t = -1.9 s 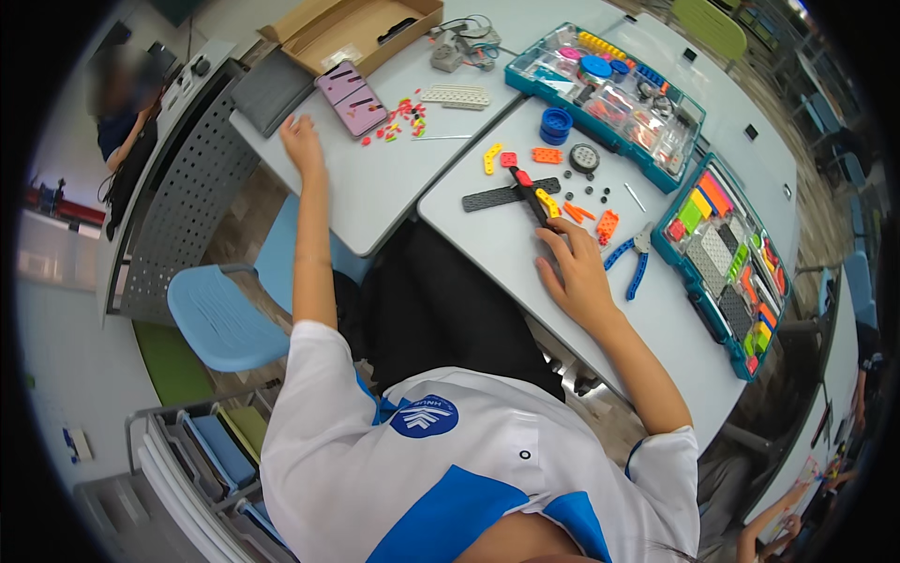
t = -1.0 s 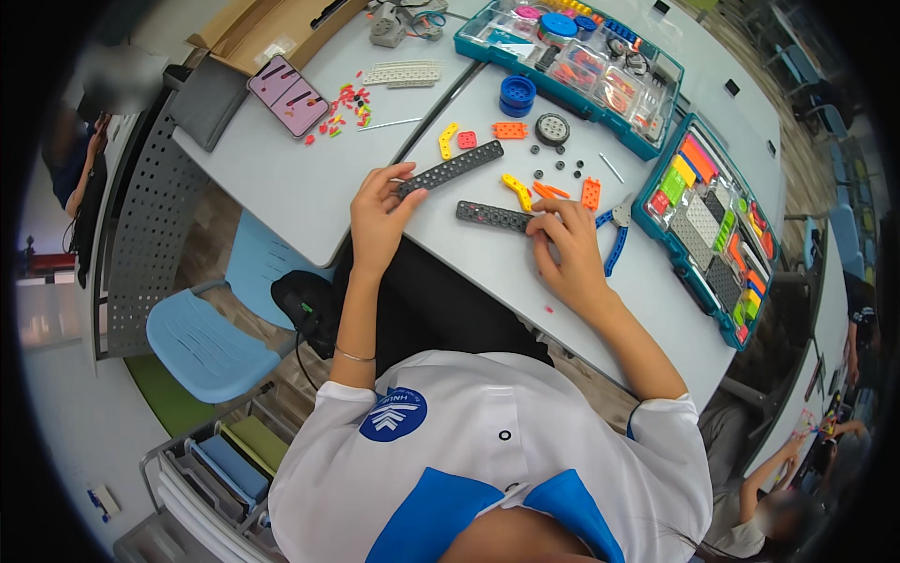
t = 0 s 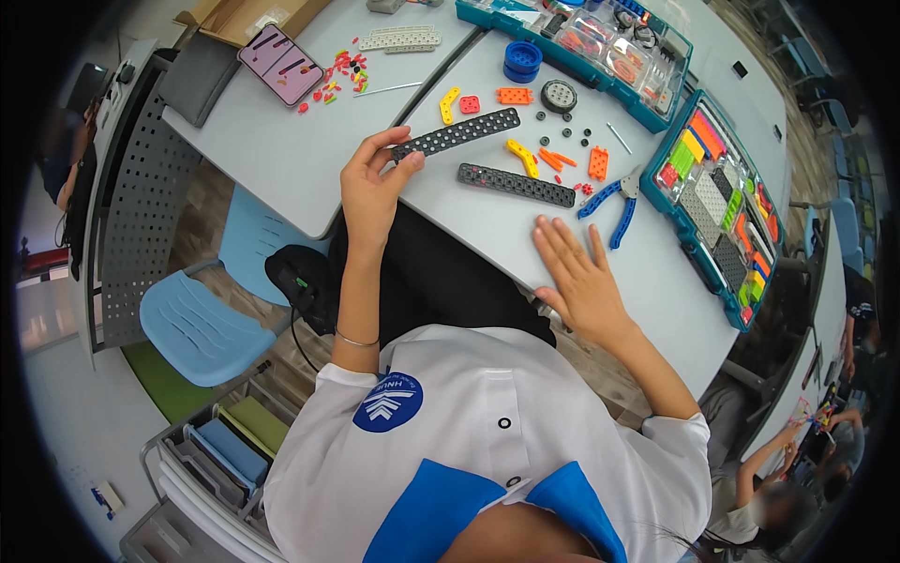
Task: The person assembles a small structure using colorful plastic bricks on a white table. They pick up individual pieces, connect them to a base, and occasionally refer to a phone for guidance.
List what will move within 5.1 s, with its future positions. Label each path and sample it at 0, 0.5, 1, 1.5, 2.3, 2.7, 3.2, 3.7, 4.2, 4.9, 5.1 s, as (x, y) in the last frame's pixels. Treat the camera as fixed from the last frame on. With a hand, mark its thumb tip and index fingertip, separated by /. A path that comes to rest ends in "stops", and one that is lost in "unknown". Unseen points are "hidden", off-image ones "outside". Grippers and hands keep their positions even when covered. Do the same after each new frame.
black perforated strip with red block: (516, 184) (516, 184) (514, 171) (469, 171) (514, 142) (534, 152) (530, 172) (541, 213) (549, 216) (534, 207) (522, 207)
yellow angled piece: (525, 156) (525, 156) (525, 156) (518, 157) (542, 139) (540, 136) (537, 143) (525, 183) (532, 186) (516, 186) (536, 168)
blue-handled pliers: (617, 198) (617, 146) stops
left hand: (420, 156)/(408, 129) (418, 155)/(406, 130) (424, 160)/(419, 136) (427, 176)/(425, 165) (477, 147)/(478, 130) (511, 152)/(517, 133) (478, 147)/(479, 130) (500, 165)/(511, 151) (511, 182)/(513, 150) (505, 174)/(499, 147) (495, 172)/(490, 148)
right hand: (536, 293)/(540, 232) (574, 222)/(587, 168) (538, 184)/(539, 171) (536, 161)/(536, 151) (547, 172)/(546, 154) (542, 162)/(545, 145) (557, 152)/(545, 139) (551, 171)/(534, 165) (553, 175)/(538, 172) (535, 191)/(531, 182) (544, 187)/(545, 173)

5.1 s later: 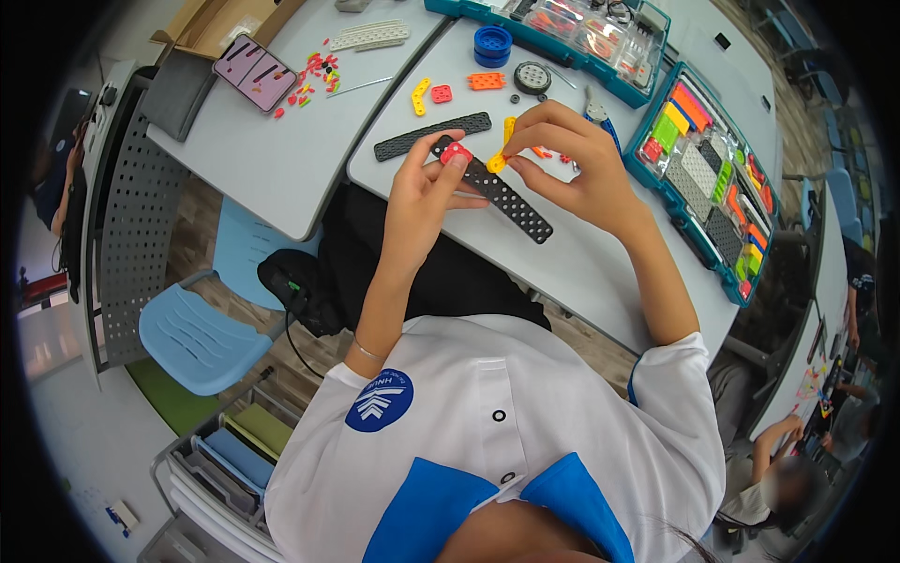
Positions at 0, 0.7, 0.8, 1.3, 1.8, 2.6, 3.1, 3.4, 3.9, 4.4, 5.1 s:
black perforated strip with red block: (495, 191) (517, 185) stops
yellow angled piece: (503, 149) (480, 155) (475, 159) (459, 148) (460, 126) (489, 144) (484, 134) (381, 106) (490, 90) (502, 108) (519, 134)
blue-handled pliers: (600, 120) (600, 120) (600, 120) (590, 122) (573, 169) (542, 194) (534, 182) (606, 138) (576, 143) (592, 130) (584, 110)
left hand: (468, 158)/(463, 135) (472, 160)/(489, 146) (480, 161)/(491, 142) (462, 152)/(474, 132) (458, 138)/(474, 123) (487, 165)/(497, 152) (480, 143)/(497, 153) (378, 104)/(407, 121) (532, 114)/(515, 116) (520, 139)/(489, 133) (509, 146)/(512, 121)
right hand: (518, 169)/(516, 155) (506, 172)/(502, 158) (505, 174)/(501, 160) (577, 139)/(607, 126) (582, 213)/(574, 153) (528, 209)/(536, 171) (523, 197)/(529, 182) (593, 145)/(605, 141) (562, 153)/(574, 138) (585, 142)/(593, 119) (525, 146)/(527, 131)

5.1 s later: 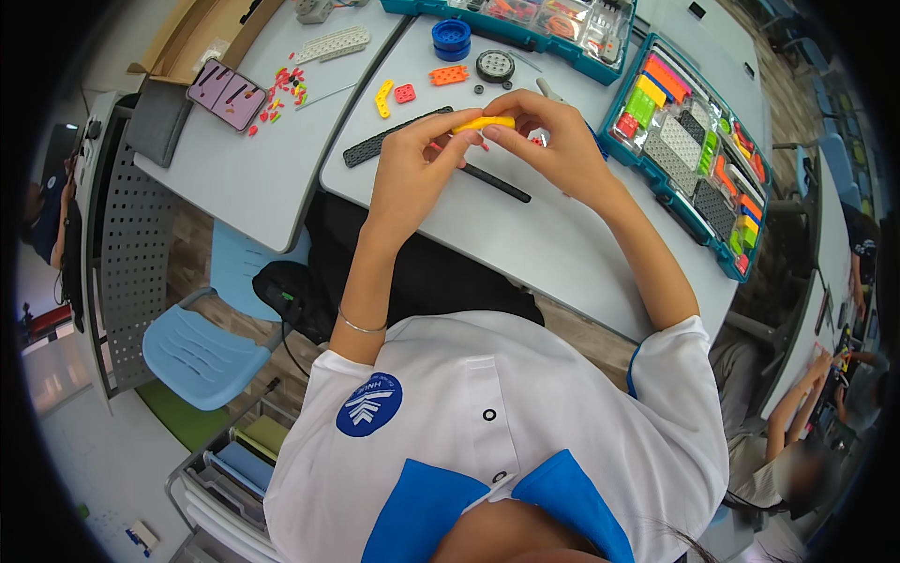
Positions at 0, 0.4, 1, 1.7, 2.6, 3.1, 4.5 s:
black perforated strip with red block: (481, 175) (477, 172) (481, 186) (488, 167) (483, 205) (484, 191) (484, 191)
yellow angled piece: (484, 124) (479, 138) (471, 132) (470, 154) (453, 182) (440, 169) (444, 164)
left hand: (474, 137)/(477, 111) (427, 140)/(415, 136) (433, 172)/(430, 166) (441, 171)/(450, 155) (455, 204)/(448, 184) (442, 185)/(438, 165) (451, 179)/(462, 158)
right hand: (490, 135)/(492, 120) (492, 129)/(486, 123) (490, 130)/(479, 126) (474, 151)/(478, 141) (496, 134)/(501, 129) (483, 147)/(485, 143) (477, 182)/(465, 169)

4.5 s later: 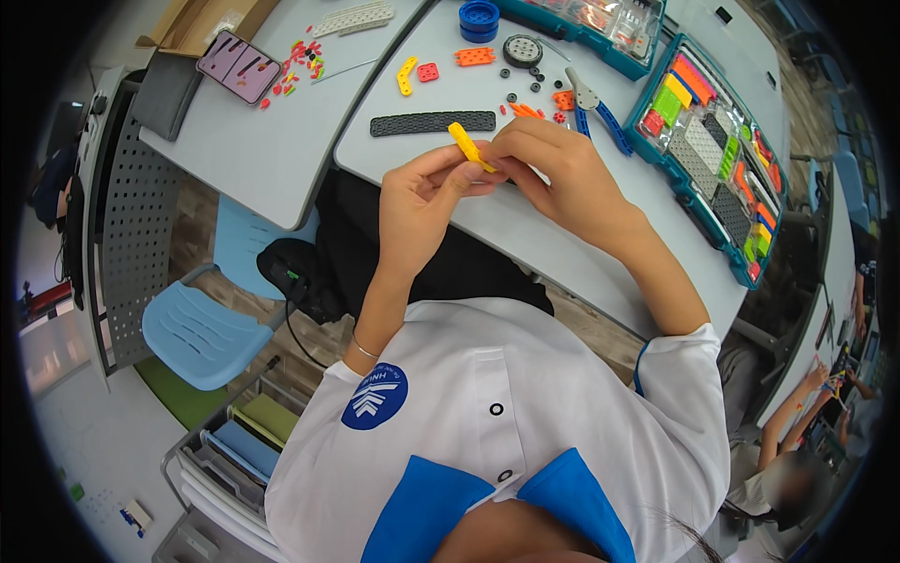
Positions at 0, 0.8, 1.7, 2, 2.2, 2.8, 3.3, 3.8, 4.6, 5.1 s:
yellow angled piece: (468, 146) (422, 128) (454, 136) (460, 139) (460, 140) (461, 142) (465, 142) (462, 139) (450, 129) (461, 135)
small red pin: hidden hidden hidden hidden (522, 131) (499, 146) (487, 154) (487, 154) (487, 155) (478, 145)
left hand: (476, 162)/(487, 142) (427, 137)/(437, 122) (449, 145)/(469, 131) (453, 147)/(476, 135) unknown
right hand: (502, 168)/(491, 154) (537, 133)/(538, 123) (526, 142)/(525, 138) (535, 136)/(526, 130) (532, 133)/(525, 122) (513, 148)/(513, 140) (506, 171)/(503, 155) (503, 175)/(498, 155) (501, 167)/(490, 150) (499, 158)/(488, 142)

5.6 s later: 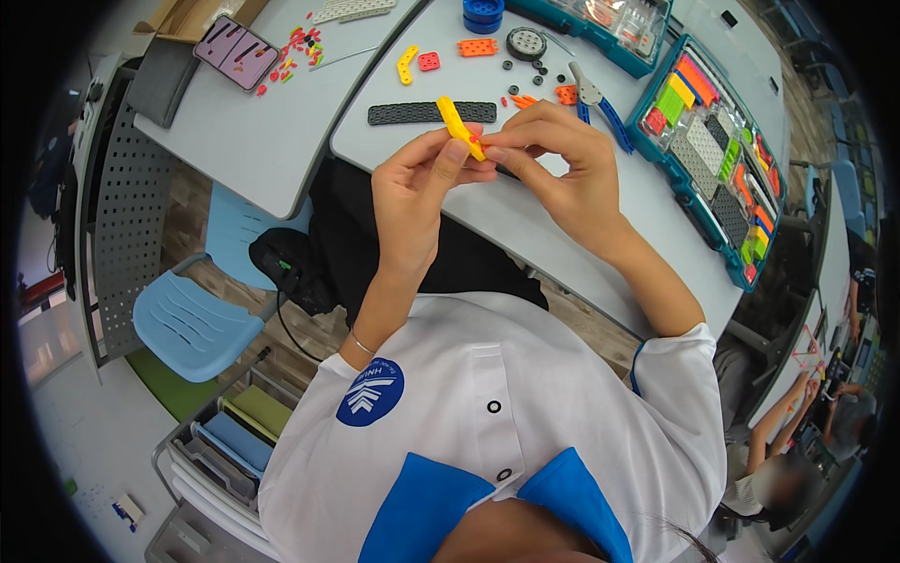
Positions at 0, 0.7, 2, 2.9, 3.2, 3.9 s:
black perforated strip with red block: (506, 172) hidden (502, 169) (487, 165) (488, 168) (507, 158)
yellow angled piece: (458, 128) (457, 125) (511, 150) (510, 146) (510, 149) (496, 122)
left hand: (456, 141)/(473, 127) (468, 143)/(469, 121) (463, 137)/(470, 124) (487, 171)/(480, 123) (484, 173)/(482, 127) (479, 149)/(470, 120)
right hand: (497, 154)/(488, 142) (489, 157)/(489, 131) (511, 173)/(497, 155) (509, 161)/(504, 140) (508, 166)/(498, 139) (508, 154)/(499, 131)

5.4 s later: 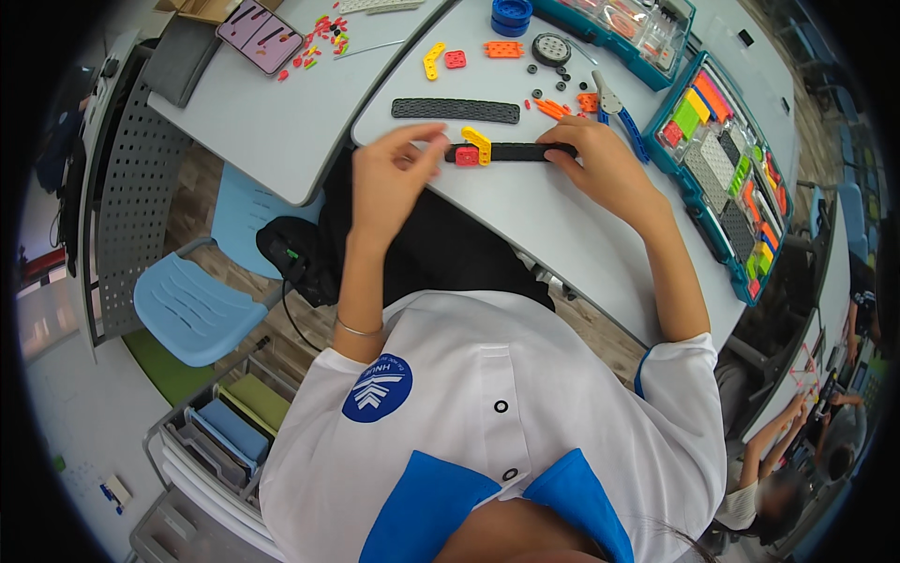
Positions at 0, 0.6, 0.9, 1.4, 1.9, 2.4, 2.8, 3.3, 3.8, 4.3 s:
left hand: (434, 136)/(433, 122) (251, 85)/(265, 47) (240, 86)/(248, 47) (248, 74)/(261, 43) (249, 56)/(267, 24) (248, 83)/(263, 53) (250, 73)/(261, 43) (428, 162)/(428, 128) (471, 174)/(460, 149) (466, 164)/(469, 145)

